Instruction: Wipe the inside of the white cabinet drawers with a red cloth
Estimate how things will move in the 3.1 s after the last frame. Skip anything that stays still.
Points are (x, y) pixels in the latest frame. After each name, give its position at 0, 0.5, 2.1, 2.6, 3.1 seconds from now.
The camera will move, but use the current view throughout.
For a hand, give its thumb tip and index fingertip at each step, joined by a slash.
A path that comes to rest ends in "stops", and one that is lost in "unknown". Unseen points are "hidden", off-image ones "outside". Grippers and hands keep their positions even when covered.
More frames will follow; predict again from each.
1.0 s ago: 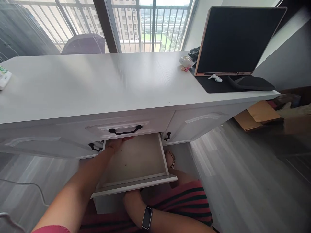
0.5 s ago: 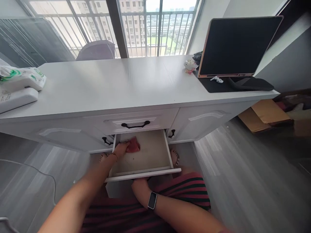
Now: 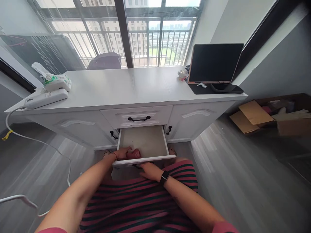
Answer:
red cloth: (134, 154) (108, 165) (160, 148) (141, 150) (121, 151)
white drawer with black handle: (143, 162) (142, 165) (142, 148) stops
left hand: (126, 158)/(133, 151) (112, 176)/(106, 162) (164, 145)/(164, 145) unknown
right hand: (140, 173)/(138, 169) (166, 159)/(163, 156) (168, 138)/(165, 140) stops

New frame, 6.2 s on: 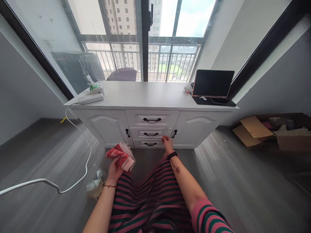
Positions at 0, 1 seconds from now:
right hand: (162, 134)/(161, 137) (172, 161)/(167, 161)

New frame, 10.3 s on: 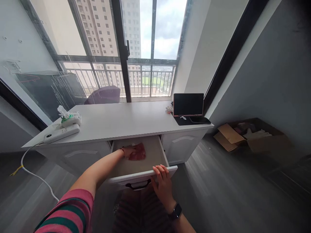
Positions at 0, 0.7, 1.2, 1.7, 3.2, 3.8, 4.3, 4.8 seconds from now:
red cloth: hidden hidden (125, 170) (93, 178) (168, 179) (121, 190) (106, 184) (163, 171)
right hand: (152, 177)/(152, 168) (152, 177)/(153, 168) (154, 178)/(153, 169) (167, 176)/(164, 169) (178, 174)/(170, 167) (177, 173)/(170, 167) stops

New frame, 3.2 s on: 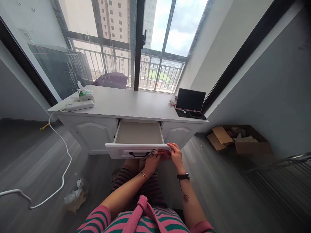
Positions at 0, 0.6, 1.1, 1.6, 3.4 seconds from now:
red cloth: (163, 154) (124, 157) (116, 147) (160, 147) (118, 165)
white drawer with black handle: (139, 151) (138, 150) (140, 149) (137, 149) (139, 126)
left hand: (158, 159)/(160, 155) (129, 163)/(131, 159) (125, 150)/(118, 149) (156, 154)/(158, 150) (112, 164)/(117, 165)
right hand: (172, 149)/(166, 144) (171, 148)/(166, 144) (171, 147)/(166, 143) (172, 147)/(166, 143) (138, 125)/(138, 127)

